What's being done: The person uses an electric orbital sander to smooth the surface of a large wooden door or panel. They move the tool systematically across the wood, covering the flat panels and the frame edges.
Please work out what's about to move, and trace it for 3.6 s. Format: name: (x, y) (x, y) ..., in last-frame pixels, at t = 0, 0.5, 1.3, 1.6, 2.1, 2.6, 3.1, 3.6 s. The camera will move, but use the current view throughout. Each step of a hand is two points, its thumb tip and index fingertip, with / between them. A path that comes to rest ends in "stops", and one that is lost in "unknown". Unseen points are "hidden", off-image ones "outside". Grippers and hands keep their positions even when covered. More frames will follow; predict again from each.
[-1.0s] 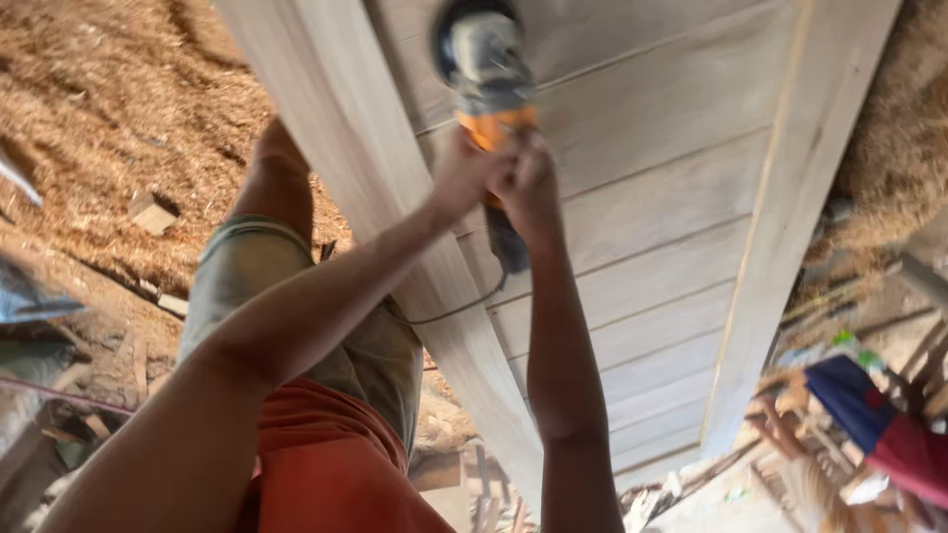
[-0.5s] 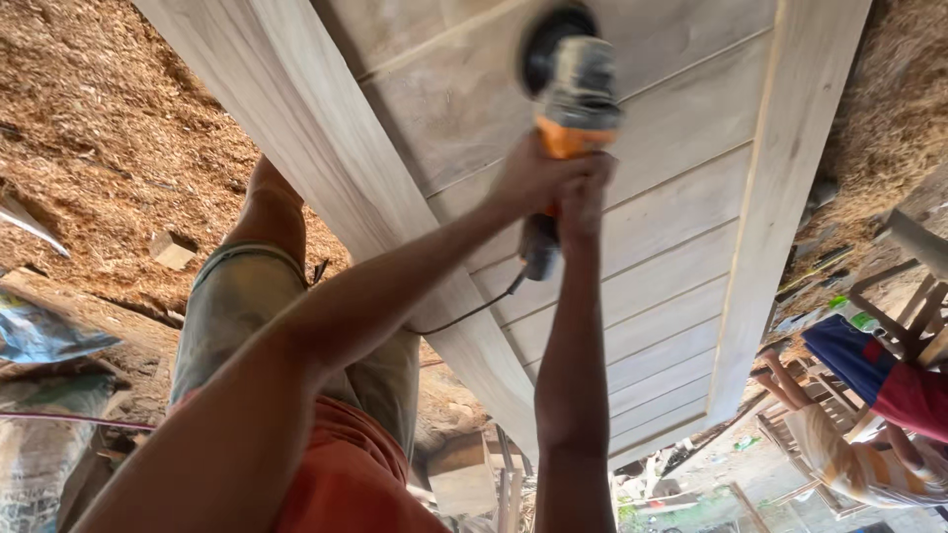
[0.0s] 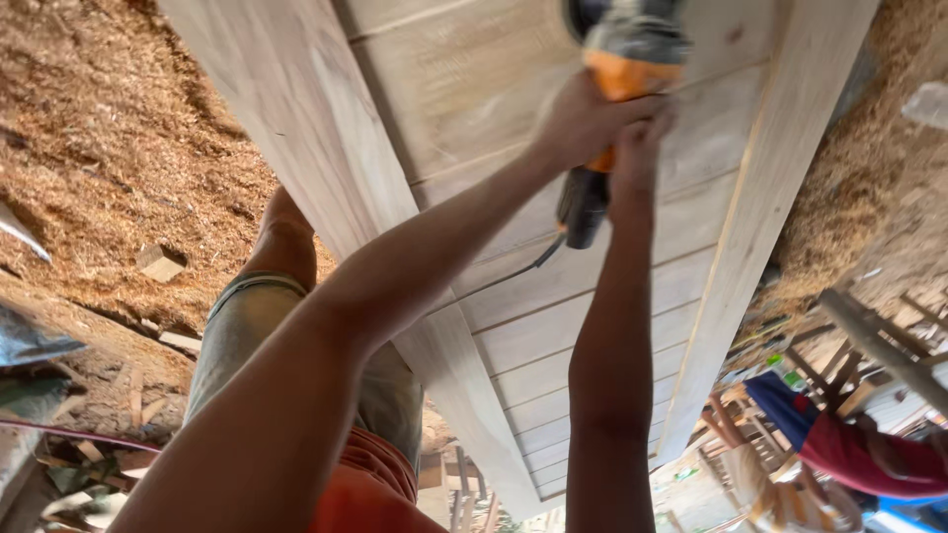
orange and gray electric sander: (631, 67) (360, 12) outside outside outside outside outside outside
left hand: (638, 109)/(622, 101) (415, 31)/(418, 20) outside outside outside outside outside outside
right hand: (613, 119)/(632, 98) (406, 57)/(408, 15) outside outside (478, 27)/outside (674, 15)/(659, 23) outside outside

